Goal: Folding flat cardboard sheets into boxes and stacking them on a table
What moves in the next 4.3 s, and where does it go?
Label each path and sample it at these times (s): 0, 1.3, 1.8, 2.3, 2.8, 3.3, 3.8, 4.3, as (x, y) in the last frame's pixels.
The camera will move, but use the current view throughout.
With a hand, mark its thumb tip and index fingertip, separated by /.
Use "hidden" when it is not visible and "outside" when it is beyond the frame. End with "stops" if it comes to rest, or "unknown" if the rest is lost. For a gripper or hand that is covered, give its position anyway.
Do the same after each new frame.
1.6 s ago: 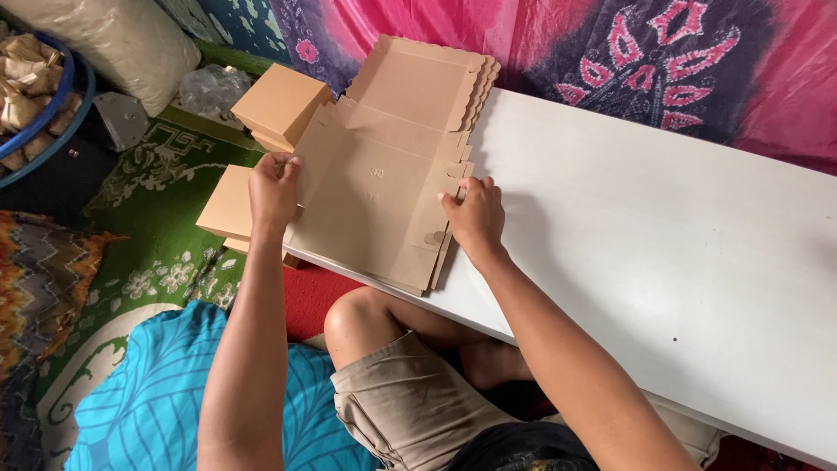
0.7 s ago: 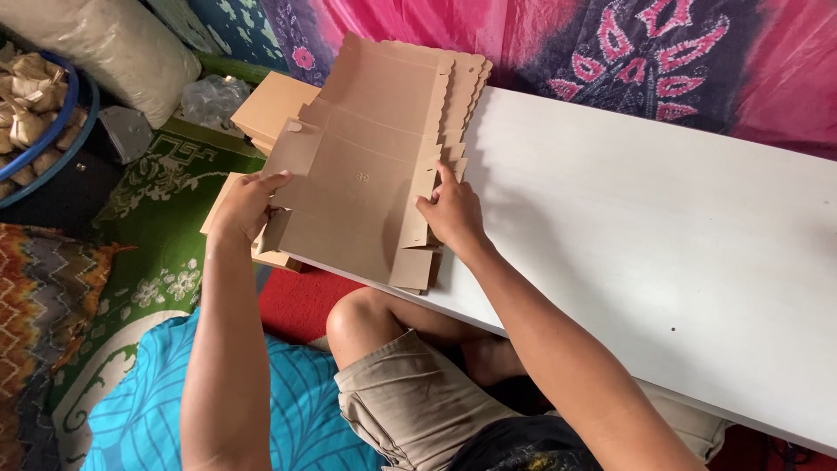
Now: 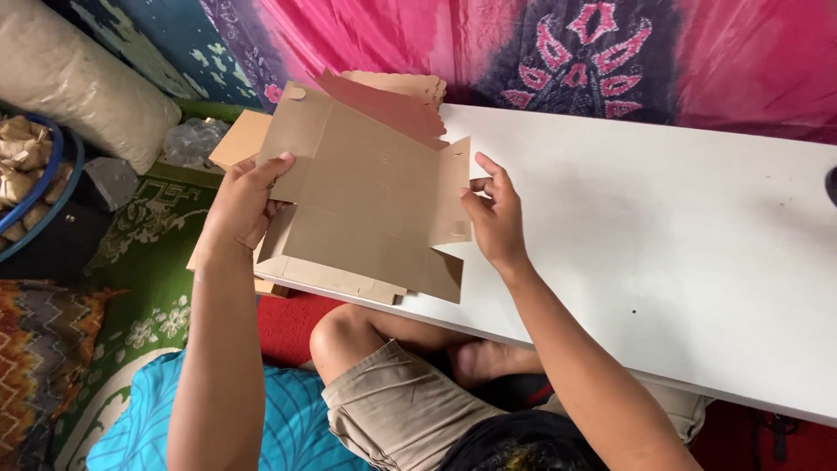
flat brown cardboard box blank: (369, 170) (616, 228) (611, 226) (607, 225) (593, 230) (591, 230) (587, 238) (584, 250)
left hand: (288, 161)/(292, 166) (548, 295)/(531, 253) (551, 323)/(542, 283) (549, 320)/(536, 283) (594, 191)/(582, 166) (587, 185)/(566, 160) (587, 143)/(568, 119) (590, 148)/(573, 117)
right hand: (466, 192)/(479, 157) (686, 298)/(715, 266) (614, 329)/(639, 295) (619, 323)/(637, 293) (626, 190)/(636, 172) (631, 185)/(643, 169) (643, 141)/(653, 126) (640, 141)/(656, 121)

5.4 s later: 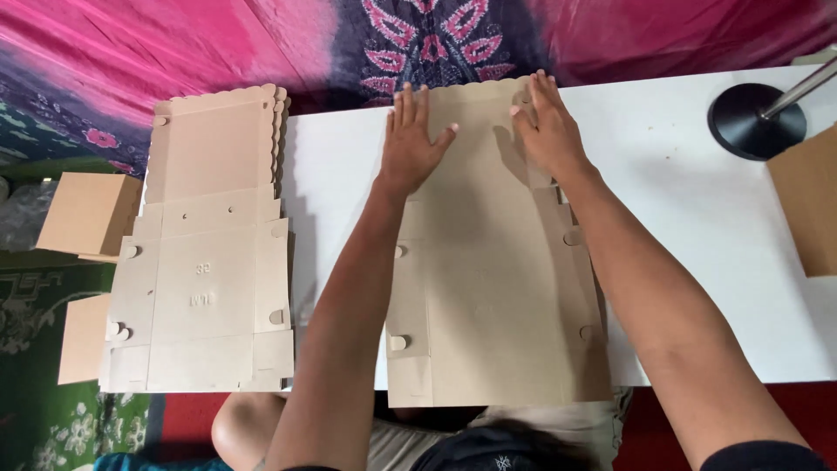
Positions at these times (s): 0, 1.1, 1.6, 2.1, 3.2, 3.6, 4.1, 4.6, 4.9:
flat brown cardboard box blank: (484, 238) (479, 258) (476, 256) (478, 260) (475, 261) (478, 261) (477, 255) (474, 257) (479, 253)
left hand: (454, 126)/(423, 86) (431, 374)/(411, 328) (430, 379)/(415, 334) (433, 419)/(402, 357) (390, 370)/(395, 365) (365, 392)/(384, 359) (423, 389)/(411, 355) stops
right hand: (516, 108)/(533, 74) (571, 352)/(571, 309) (565, 345)/(570, 304) (587, 383)/(604, 331) (588, 364)/(582, 356) (581, 386)/(565, 368) (445, 335)/(488, 354) (426, 284)/(455, 298) (420, 229)/(445, 241)

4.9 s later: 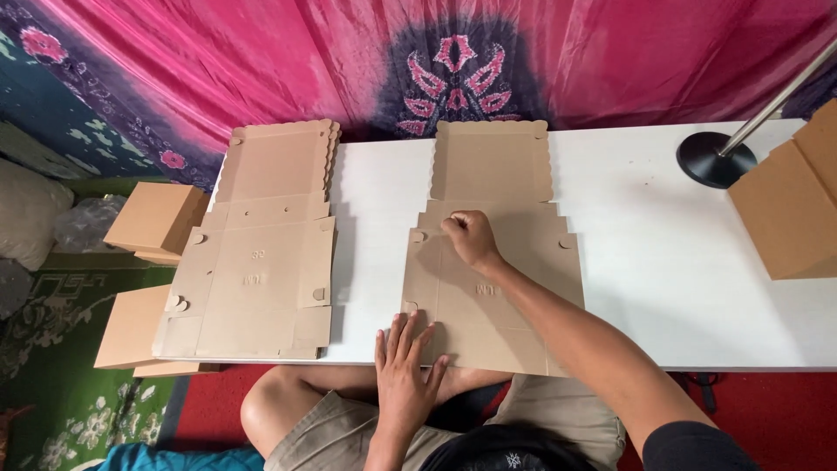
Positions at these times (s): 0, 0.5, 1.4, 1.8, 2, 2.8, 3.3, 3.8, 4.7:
flat brown cardboard box blank: (497, 241) (483, 242) (481, 249) (482, 249) (481, 250) (523, 270) stops
left hand: (446, 355)/(434, 327) (403, 347)/(412, 314) (430, 342)/(414, 318) (431, 342)/(414, 319) (431, 342)/(414, 318) (419, 330)/(419, 303) (421, 324)/(409, 291) (414, 314)/(409, 288) (421, 311)/(409, 285)
right hand: (448, 225)/(468, 233) (528, 161)/(547, 177) (436, 145)/(448, 158) (475, 112)/(488, 125) (492, 84)/(499, 101) (523, 186)/(533, 208) (479, 261)/(488, 278) (430, 327)/(448, 345) (503, 308)/(519, 336)

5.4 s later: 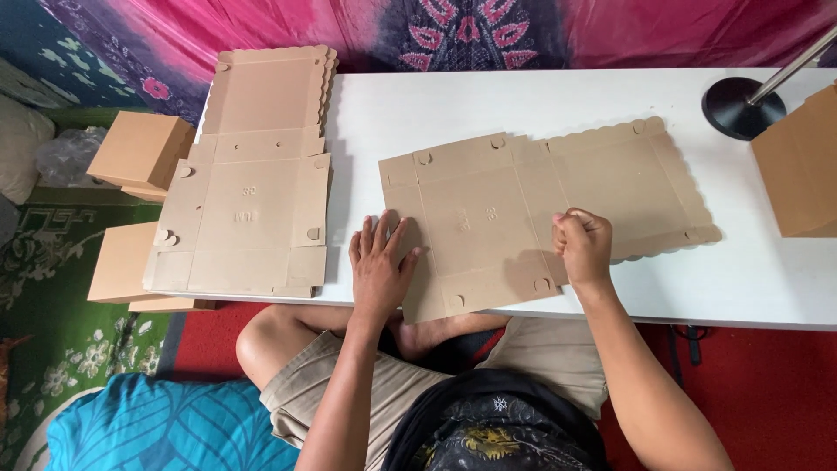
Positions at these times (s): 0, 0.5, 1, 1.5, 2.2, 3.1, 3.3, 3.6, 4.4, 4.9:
left hand: (419, 249)/(407, 222) (417, 248)/(406, 221) (418, 249)/(406, 221) (418, 248)/(405, 221) (408, 247)/(402, 219) (527, 241)/(515, 275) (544, 238)/(529, 269) (592, 230)/(574, 264) (582, 124)/(560, 153) (641, 99)/(618, 124)
right hand: (558, 216)/(571, 243) (585, 209)/(598, 232) (536, 223)/(546, 246) (471, 254)/(489, 276) (549, 214)/(561, 240) (584, 207)/(576, 241) (599, 202)/(582, 239) (640, 202)/(612, 235) (619, 227)/(615, 246) (628, 227)/(613, 248)

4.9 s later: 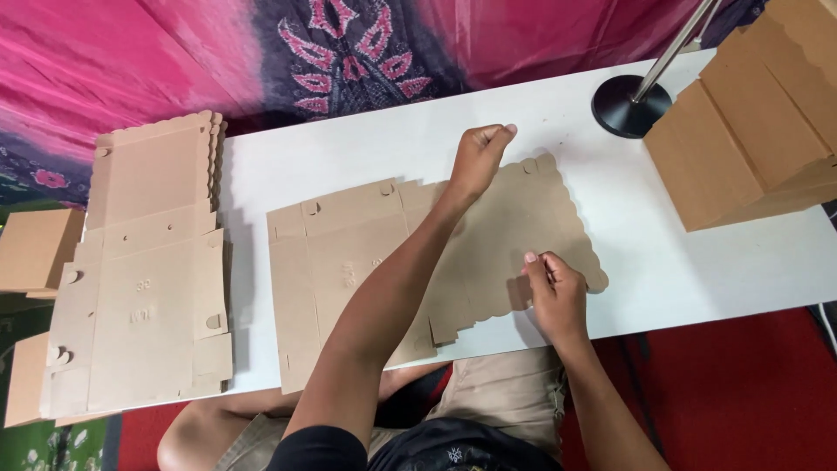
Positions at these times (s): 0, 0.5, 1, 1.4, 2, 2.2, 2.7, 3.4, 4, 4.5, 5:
flat brown cardboard box blank: (422, 263) (424, 257) (422, 257) (422, 255) (424, 255) (420, 255) (415, 261) (413, 256) (405, 250) (407, 248) (410, 244)
left hand: (514, 126)/(498, 154) (545, 145)/(536, 165) (560, 127)/(553, 146) (578, 124)/(566, 145) (517, 106)/(505, 138) (381, 196)/(372, 228) (293, 303)/(293, 322) (346, 325)/(341, 316) (348, 338)/(337, 312) (353, 334)/(341, 308) (344, 318)/(345, 300)
right hand: (531, 255)/(523, 277) (532, 255)/(523, 278) (532, 255)/(523, 277) (530, 254)/(522, 278) (549, 243)/(541, 267) (583, 214)/(573, 251) (562, 222)/(568, 260) (454, 190)/(459, 225) (337, 153)/(354, 176) (315, 170)/(335, 193) (403, 265)/(420, 301)

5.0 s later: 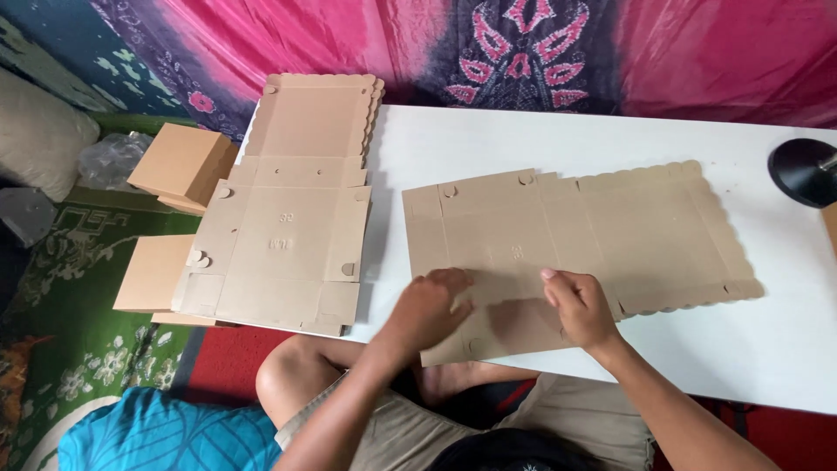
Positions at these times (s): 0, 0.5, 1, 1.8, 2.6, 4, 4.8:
left hand: (471, 304)/(469, 287) (496, 177)/(486, 195) (495, 173)/(490, 191) (510, 160)/(507, 182) (583, 159)/(575, 182) (470, 335)/(437, 281) (468, 334)/(438, 279)
right hand: (549, 270)/(557, 309) (569, 276)/(572, 311) (570, 274)/(571, 309) (571, 271)/(571, 306) (581, 262)/(583, 299) (524, 158)/(530, 195) (476, 158)/(478, 186)

